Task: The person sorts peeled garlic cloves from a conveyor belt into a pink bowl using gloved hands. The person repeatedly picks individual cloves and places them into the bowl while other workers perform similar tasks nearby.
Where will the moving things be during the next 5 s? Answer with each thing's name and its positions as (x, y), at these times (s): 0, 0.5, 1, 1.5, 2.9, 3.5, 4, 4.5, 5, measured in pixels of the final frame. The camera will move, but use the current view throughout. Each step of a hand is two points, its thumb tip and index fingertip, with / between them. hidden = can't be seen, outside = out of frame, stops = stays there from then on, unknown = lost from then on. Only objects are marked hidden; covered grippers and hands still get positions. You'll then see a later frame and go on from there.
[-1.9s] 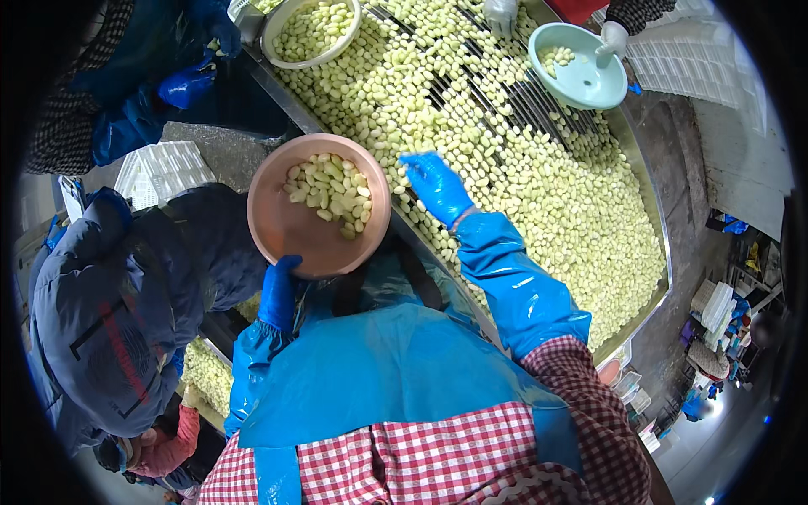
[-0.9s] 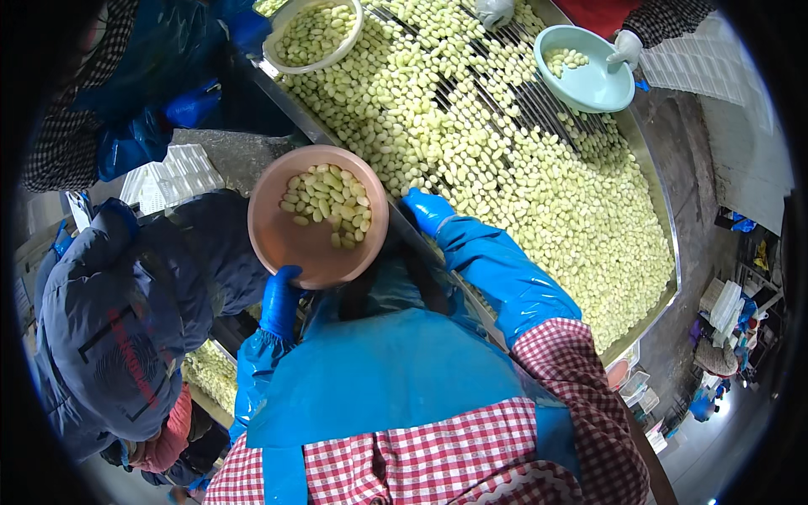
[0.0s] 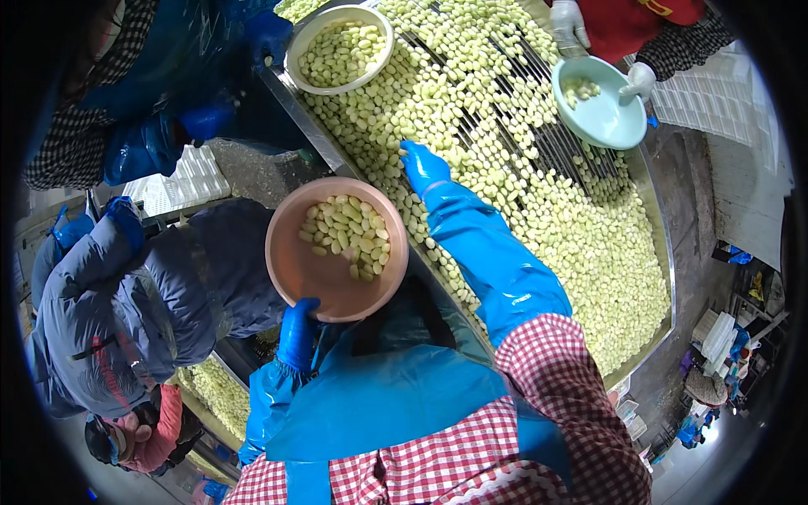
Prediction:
pink plastic bowl: (336, 249) (339, 247) (340, 248) (338, 248) (330, 242) (338, 253) (342, 253) (339, 269) (328, 278)
left hand: (315, 306)/(317, 297) (315, 300)/(320, 291) (317, 302)/(323, 293) (315, 303)/(323, 294) (313, 302)/(316, 288) (327, 311)/(327, 301) (327, 307)/(333, 300) (319, 321)/(325, 311) (315, 329)/(320, 318)
right hand: (406, 160)/(404, 155) (429, 154)/(428, 159) (414, 131)/(415, 132) (404, 168)/(406, 163) (497, 176)/(496, 177) (473, 183)/(471, 178) (447, 188)/(451, 184) (447, 195)/(442, 186) (412, 203)/(413, 200)

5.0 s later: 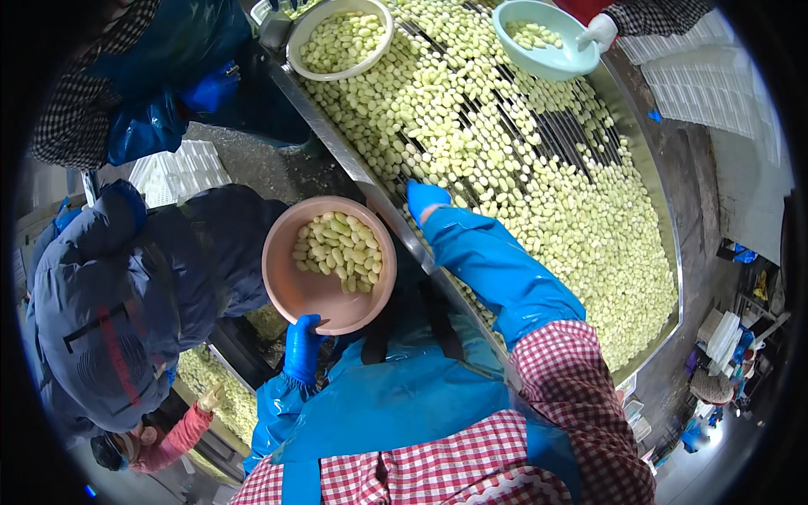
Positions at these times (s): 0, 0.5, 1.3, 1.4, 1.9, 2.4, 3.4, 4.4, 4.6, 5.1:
pink plastic bowl: (328, 265) (338, 258) (328, 260) (334, 253) (316, 247) (304, 238) (430, 119) (447, 131) stops
left hand: (314, 317)/(319, 306) (320, 310)/(327, 299) (319, 310)/(323, 299) (323, 304)/(327, 292) (305, 300)/(311, 293) (292, 299)/(294, 289) (375, 149)/(377, 147) (354, 137)/(316, 127) stops
right hand: (414, 191)/(416, 189) (424, 226)/(420, 225) (377, 163)/(378, 159) (393, 164)/(395, 159) (356, 202)/(346, 186) (422, 109)/(423, 107) (469, 251)/(467, 231) (486, 249)/(482, 243) (528, 244)/(527, 236) (519, 244)/(519, 233)

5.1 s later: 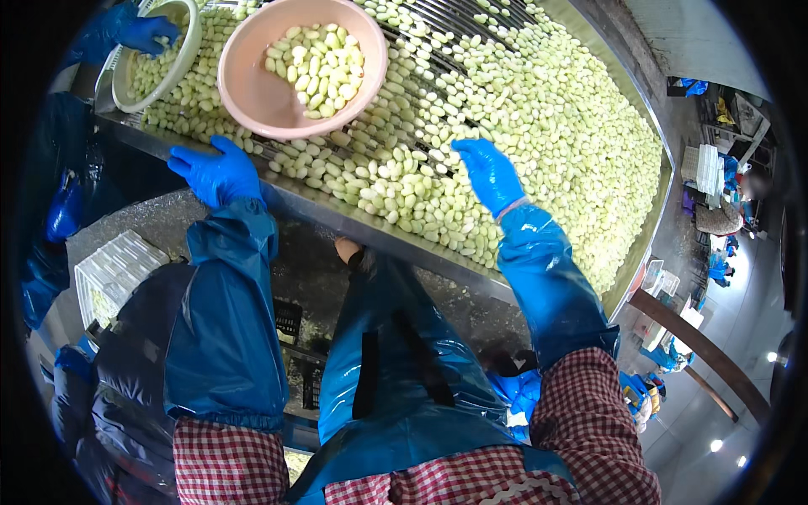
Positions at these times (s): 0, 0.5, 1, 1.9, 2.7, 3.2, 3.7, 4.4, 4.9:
right hand: (463, 155)/(458, 143) (457, 171)/(455, 164) (471, 175)/(475, 175) (445, 221)/(441, 213) (376, 138)/(374, 119) (354, 167)/(345, 160) (362, 204)/(350, 193) (406, 210)/(397, 192) (404, 193)/(396, 195)

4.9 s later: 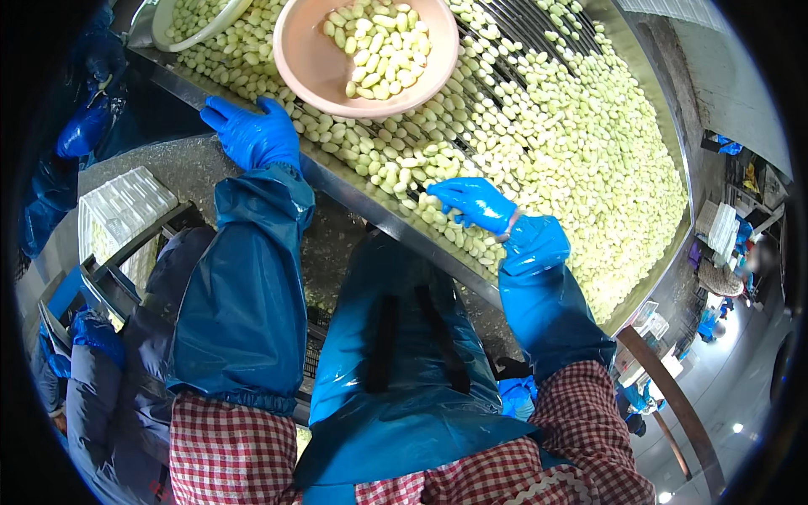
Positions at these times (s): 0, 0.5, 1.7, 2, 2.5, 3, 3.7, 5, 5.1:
handful of peeled garlic cloves: hidden hidden (436, 197) (360, 170) (360, 171) (369, 170) hidden hidden hidden
right hand: (437, 192)/(428, 191) (413, 167)/(401, 150) (427, 203)/(422, 193) (361, 168)/(357, 160) (365, 184)/(352, 170) (376, 161)/(361, 151) (369, 181)/(357, 175) (496, 175)/(493, 167) (499, 166)/(498, 160)

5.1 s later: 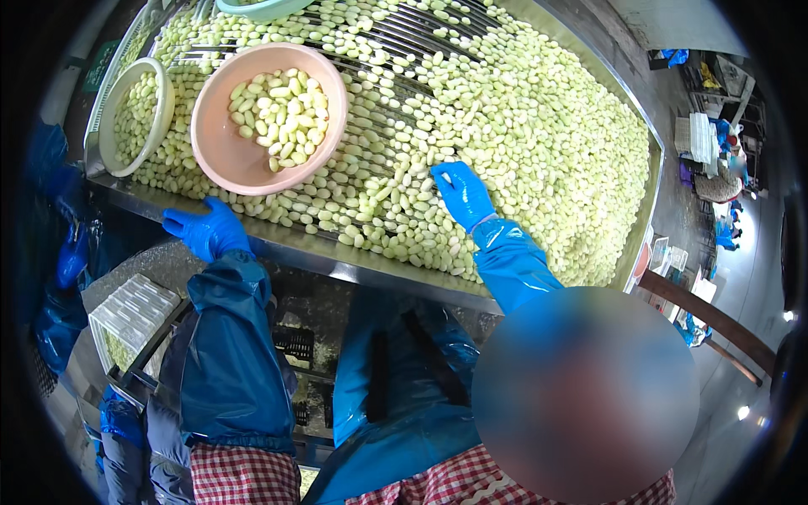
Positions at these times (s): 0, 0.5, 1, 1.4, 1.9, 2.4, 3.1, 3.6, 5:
right hand: (438, 177)/(435, 171) (412, 155)/(408, 147) (426, 157)/(426, 151) (440, 151)/(439, 141) (415, 158)/(416, 148) (421, 162)/(421, 147) (414, 152)/(414, 137) (417, 167)/(415, 160) (459, 163)/(461, 152)

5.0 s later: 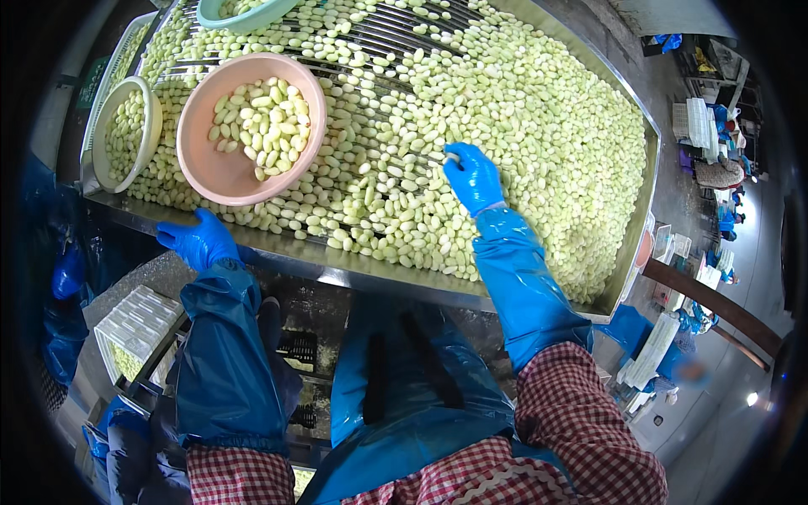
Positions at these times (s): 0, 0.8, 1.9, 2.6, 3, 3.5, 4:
right hand: (449, 161)/(450, 150) (399, 162)/(406, 155) (401, 113)/(401, 116) (412, 180)/(414, 146) (409, 85)/(406, 76) (425, 121)/(424, 112) (457, 99)/(463, 90)

